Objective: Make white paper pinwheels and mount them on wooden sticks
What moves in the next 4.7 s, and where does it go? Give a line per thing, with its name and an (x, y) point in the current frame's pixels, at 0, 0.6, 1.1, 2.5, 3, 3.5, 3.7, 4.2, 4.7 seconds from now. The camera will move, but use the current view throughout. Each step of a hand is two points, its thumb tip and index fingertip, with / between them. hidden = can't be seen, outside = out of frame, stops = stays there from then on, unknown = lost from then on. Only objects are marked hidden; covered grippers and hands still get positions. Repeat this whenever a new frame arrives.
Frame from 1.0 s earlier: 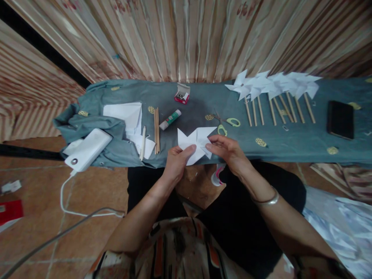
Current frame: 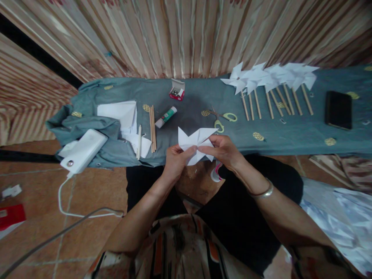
white paper pinwheel: (196, 145) (196, 147) (196, 147) (172, 135) stops
left hand: (199, 147)/(195, 147) (199, 149)/(196, 147) (200, 150)/(196, 148) (173, 136)/(173, 138) (169, 134)/(170, 138) (169, 136)/(173, 137) (170, 135)/(172, 138) (170, 135)/(171, 137) (172, 135)/(170, 136)
right hand: (196, 149)/(198, 147) (196, 149)/(196, 148) (196, 150)/(197, 147) (185, 106)/(181, 107) (173, 90)/(173, 92) (172, 91)/(172, 91) (171, 90)/(171, 91) (176, 86)/(175, 90) (197, 130)/(194, 132)

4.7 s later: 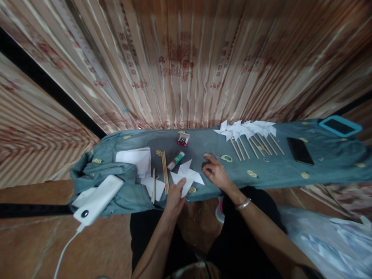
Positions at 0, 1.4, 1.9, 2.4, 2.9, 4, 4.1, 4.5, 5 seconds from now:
white paper pinwheel: (187, 176) (187, 177) (188, 177) (188, 177) (190, 177) (203, 177) stops
left hand: (187, 177)/(185, 178) (186, 178)/(185, 179) (188, 178)/(187, 180) (190, 179)/(188, 180) (194, 178)/(190, 178) (209, 180)/(204, 178) stops
right hand: (204, 170)/(202, 171) (202, 174)/(200, 174) (203, 174)/(199, 175) (204, 176)/(201, 178) (209, 174)/(206, 177) (209, 181)/(209, 182) stops

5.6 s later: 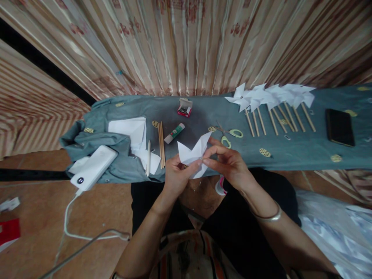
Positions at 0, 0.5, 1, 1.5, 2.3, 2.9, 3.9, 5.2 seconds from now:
right hand: (203, 160)/(206, 160) (203, 160)/(203, 140) (200, 156)/(201, 145) (199, 155)/(202, 144) (197, 156)/(200, 144) (196, 156)/(199, 146) (197, 156)/(199, 147) (194, 158)/(195, 148)

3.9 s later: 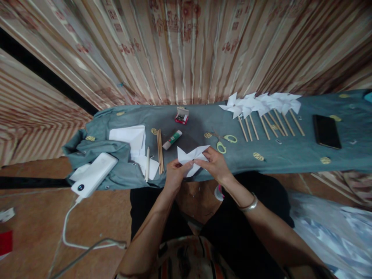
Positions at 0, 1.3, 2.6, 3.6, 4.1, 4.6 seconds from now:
white paper pinwheel: (194, 160) (191, 161) (186, 155) (196, 147) (198, 178) (194, 172)
wooden stick: (159, 152) (159, 152) (159, 152) (154, 149) (193, 191) (196, 188)
left hand: (197, 163)/(191, 159) (194, 164)/(190, 161) (179, 153)/(181, 152) (154, 141)/(154, 138) (193, 182)/(193, 182) (195, 179)/(199, 183)
right hand: (194, 161)/(196, 153) (191, 163)/(192, 153) (188, 156)/(188, 153) (198, 149)/(198, 146) (201, 179)/(198, 179) (202, 174)/(198, 172)

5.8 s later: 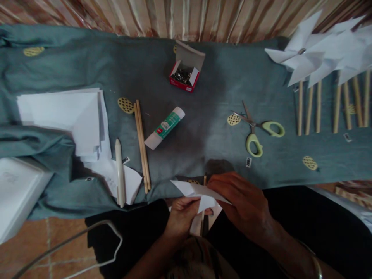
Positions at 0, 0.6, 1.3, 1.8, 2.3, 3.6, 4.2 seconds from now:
white paper pinwheel: (203, 195) (202, 193) (201, 192) (201, 185) (198, 179) stops
wooden stick: (203, 215) (203, 213) (203, 213) (205, 222) (205, 236) (197, 241) (196, 238)
left hand: (207, 200)/(207, 201) (210, 203)/(206, 205) (210, 202)/(207, 206) (210, 205)/(210, 202) (212, 213)/(206, 199) (210, 223)/(205, 202) (207, 215)/(204, 199)
right hand: (218, 192)/(206, 188) (217, 193)/(205, 187) (217, 190)/(204, 186) (207, 180)/(203, 184) (206, 179)/(200, 177) (203, 176)/(209, 173) (205, 174)/(208, 173)

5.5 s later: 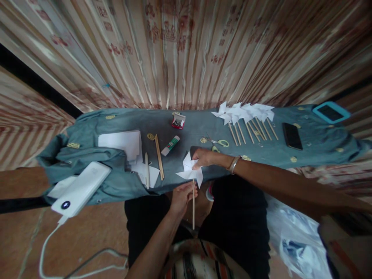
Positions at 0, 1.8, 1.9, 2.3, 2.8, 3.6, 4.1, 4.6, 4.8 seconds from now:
white paper pinwheel: (192, 170) (192, 170) (193, 170) (192, 147) (186, 136) (190, 132) (207, 139) (205, 138) (203, 136)
wooden stick: (194, 201) (194, 201) (195, 203) (196, 180) (193, 163) (195, 159) (199, 164) stops
metal thumbtack: hidden hidden (194, 170) (193, 147) (186, 136) (190, 132) (207, 139) (206, 138) (203, 136)
left hand: (197, 183)/(196, 184) (199, 186)/(196, 188) (199, 186)/(197, 189) (200, 164)/(198, 167) (195, 152)/(194, 153) (198, 157)/(194, 154) (204, 163)/(199, 159) stops
right hand: (194, 169)/(195, 169) (193, 170)/(196, 165) (194, 169)/(197, 164) (217, 141)/(214, 140) (190, 168)/(190, 171) (192, 163)/(192, 167) (221, 134)/(215, 130) (218, 136)/(215, 138) (216, 138)/(214, 140)

